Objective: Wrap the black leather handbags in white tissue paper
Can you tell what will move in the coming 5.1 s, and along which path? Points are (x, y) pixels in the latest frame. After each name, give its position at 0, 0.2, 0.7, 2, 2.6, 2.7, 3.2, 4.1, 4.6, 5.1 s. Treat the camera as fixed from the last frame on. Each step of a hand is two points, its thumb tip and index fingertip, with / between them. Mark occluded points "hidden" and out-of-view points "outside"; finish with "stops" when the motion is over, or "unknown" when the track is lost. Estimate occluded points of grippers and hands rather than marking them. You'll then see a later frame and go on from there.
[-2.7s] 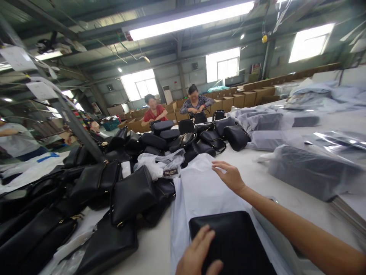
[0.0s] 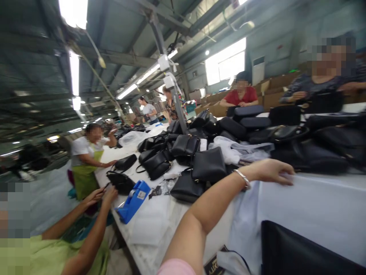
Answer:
black leather handbag: (303, 256) (303, 256) (303, 256) outside outside outside outside outside outside outside
white tissue paper sheet: (309, 210) (311, 225) (341, 258) outside outside outside outside outside outside outside
left hand: (287, 183)/(289, 181) (285, 181)/(287, 179) (277, 219)/(294, 225) outside outside outside outside outside unknown

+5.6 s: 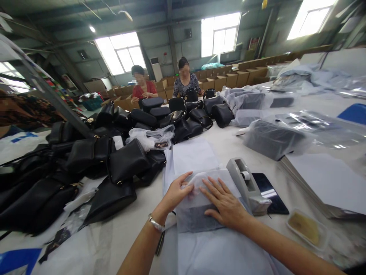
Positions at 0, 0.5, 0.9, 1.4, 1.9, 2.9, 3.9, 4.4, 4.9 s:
white tissue paper sheet: (206, 199) (208, 199) (206, 198) (205, 201) (218, 237) (206, 197) (205, 196) (208, 196) (208, 196)
left hand: (196, 184)/(192, 172) (194, 184)/(191, 172) (189, 179)/(189, 170) (189, 186)/(193, 177) (201, 204)/(207, 196) (181, 174)/(192, 184) (175, 181)/(173, 175) (207, 190)/(211, 179) (206, 190)/(210, 180)
right hand: (206, 209)/(200, 189) (205, 171)/(199, 163) (206, 178)/(204, 170) (220, 189)/(214, 185) (249, 226)/(240, 231) (209, 173)/(209, 175) (209, 172)/(209, 170) (224, 164)/(221, 157) (258, 192)/(254, 193)

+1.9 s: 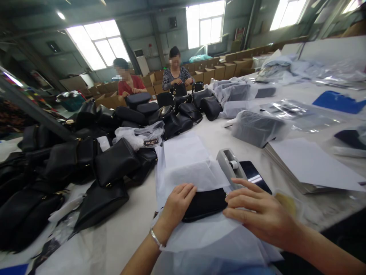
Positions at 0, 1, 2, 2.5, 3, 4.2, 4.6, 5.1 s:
white tissue paper sheet: (209, 225) (198, 190) stops
strip of clear tape: hidden hidden hidden hidden (244, 178) (231, 179) (192, 164) (191, 164)
left hand: (193, 196)/(198, 189) (171, 170)/(183, 179) (166, 178)/(164, 172) (198, 183)/(201, 172) (198, 183)/(201, 172) stops
right hand: (234, 212)/(226, 218) (199, 166)/(199, 168) (199, 165)/(200, 163) (213, 156)/(210, 150) (245, 179)/(242, 181) (233, 178)/(231, 181) (199, 164)/(201, 163) (198, 163)/(204, 160)

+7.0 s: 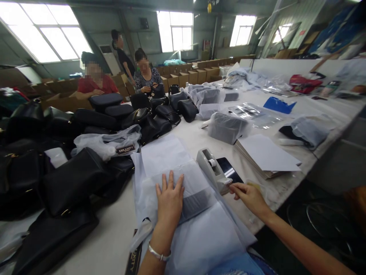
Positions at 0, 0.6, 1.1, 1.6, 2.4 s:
black leather handbag: (184, 197) (184, 197) (184, 197) (184, 197) (176, 202)
white tissue paper sheet: (182, 192) (182, 192) (182, 192) (182, 192) (174, 196)
strip of clear tape: (226, 184) (195, 174) (152, 175) (158, 176) hidden
left hand: (181, 188)/(182, 175) (159, 182)/(164, 167) (157, 184)/(149, 164) (155, 185)/(148, 165) (157, 205)/(150, 190)
right hand: (230, 187)/(230, 192) (196, 176)/(197, 178) (158, 179)/(161, 175) (157, 174)/(166, 169) (198, 223)/(183, 191)

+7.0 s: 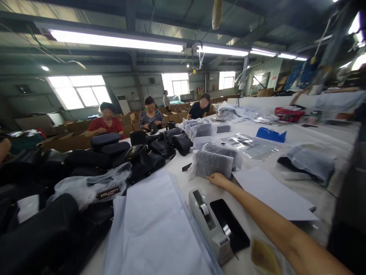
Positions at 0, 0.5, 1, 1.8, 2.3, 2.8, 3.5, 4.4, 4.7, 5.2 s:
black leather handbag: (214, 164) (213, 154) stops
white tissue paper sheet: (213, 163) (211, 153) stops
black leather handbag with gold zippers: hidden outside outside outside outside (167, 268) outside outside outside outside

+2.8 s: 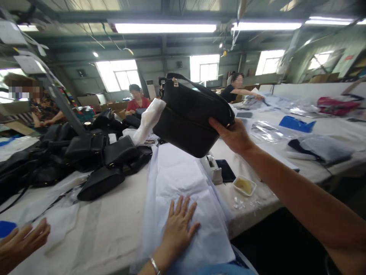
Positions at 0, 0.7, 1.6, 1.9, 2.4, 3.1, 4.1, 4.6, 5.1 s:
black leather handbag with gold zippers: (192, 118) (175, 162) (177, 173) (177, 179) (177, 178) (179, 180) (178, 179) (175, 183) (171, 183)
left hand: (197, 222)/(196, 201) (156, 177)/(139, 162) (147, 199)/(145, 174) (143, 171)/(146, 163) (152, 172)/(151, 164) (149, 169)/(150, 169) (146, 177)/(140, 172) (157, 178)/(153, 170) (157, 176)/(150, 169)
right hand: (209, 120)/(210, 122) (184, 157)/(188, 159) (189, 171)/(185, 166) (187, 163)/(184, 156) (192, 161)/(188, 156) (195, 166)/(193, 163) (194, 168)/(194, 155) (157, 179)/(156, 178) (179, 167)/(176, 166)

